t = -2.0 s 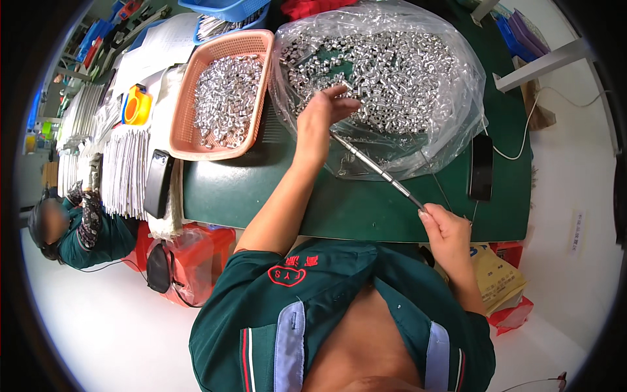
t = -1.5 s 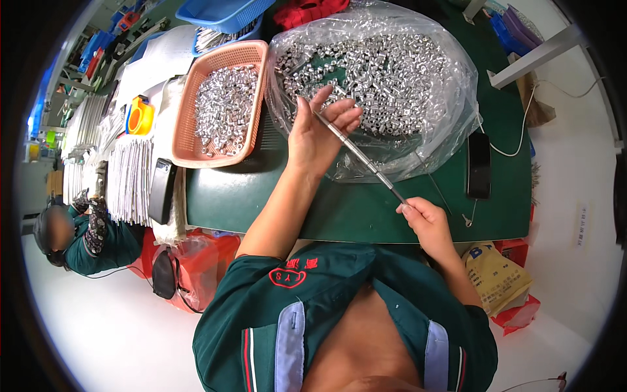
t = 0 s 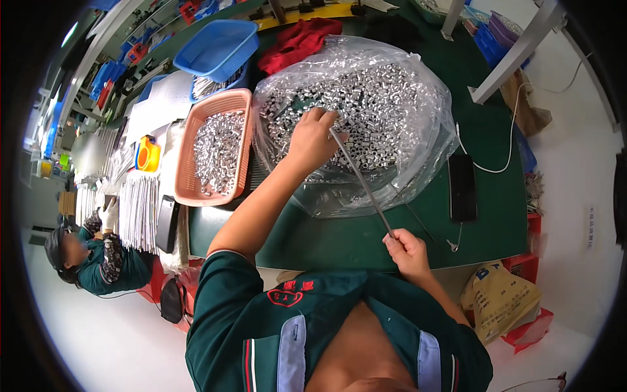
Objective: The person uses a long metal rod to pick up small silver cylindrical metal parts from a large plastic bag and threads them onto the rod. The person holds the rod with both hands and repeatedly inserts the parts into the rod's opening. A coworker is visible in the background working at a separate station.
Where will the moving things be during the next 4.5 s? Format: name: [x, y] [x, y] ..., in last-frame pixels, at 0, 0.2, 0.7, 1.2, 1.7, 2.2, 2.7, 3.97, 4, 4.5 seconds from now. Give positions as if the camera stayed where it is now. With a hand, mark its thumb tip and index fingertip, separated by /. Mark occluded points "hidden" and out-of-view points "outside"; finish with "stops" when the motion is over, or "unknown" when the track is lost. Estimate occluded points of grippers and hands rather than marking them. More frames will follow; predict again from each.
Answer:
handful of small silver cylindrical parts: hidden hidden hidden hidden [355, 109] [323, 124] [316, 144] [318, 151] stops
left hand: [346, 136]/[338, 114] [361, 131]/[350, 102] [371, 125]/[363, 113] [369, 131]/[367, 109] [367, 117]/[356, 111] [324, 99]/[332, 109] [312, 124]/[322, 135] [322, 133]/[336, 135] [323, 134]/[335, 136] [321, 134]/[330, 139]
right hand: [387, 241]/[387, 243] [387, 241]/[387, 242] [388, 241]/[388, 241] [388, 240]/[388, 241] [387, 240]/[387, 240] [387, 239]/[387, 239] [395, 234]/[389, 241] [406, 239]/[400, 240] [406, 240]/[401, 240] [399, 243]/[392, 244]

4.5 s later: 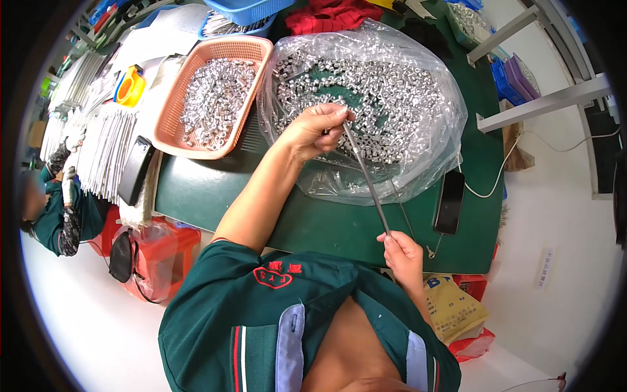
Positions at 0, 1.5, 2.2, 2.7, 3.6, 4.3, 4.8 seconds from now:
long metal rod: [367, 177] [370, 168] [368, 173] [364, 175] [364, 177] [365, 191] [377, 194]
left hand: [342, 112]/[349, 121] [316, 102]/[335, 102] [333, 110]/[341, 103] [333, 110]/[339, 103] [322, 103]/[332, 99] [339, 112]/[349, 111] [352, 126]/[362, 126]
right hand: [387, 240]/[378, 240] [389, 232]/[380, 234] [390, 234]/[381, 236] [388, 238]/[381, 239] [387, 240]/[379, 240] [402, 246]/[399, 245] [422, 238]/[424, 239]

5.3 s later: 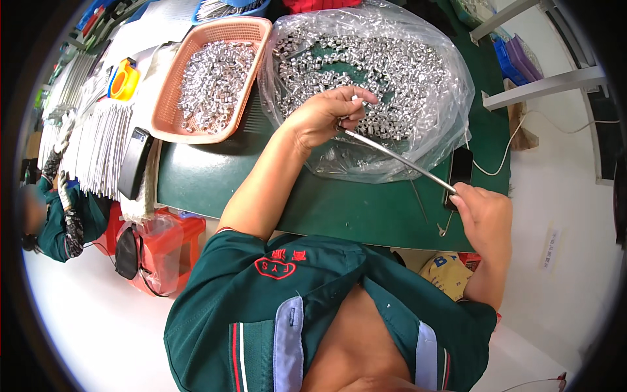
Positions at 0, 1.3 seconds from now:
long metal rod: [402, 160] [387, 153]
handful of small silver cylindrical parts: [346, 111] [339, 97]
left hand: [362, 101]/[374, 102] [342, 91]/[350, 77]
right hand: [457, 197]/[462, 193] [418, 213]/[411, 214]

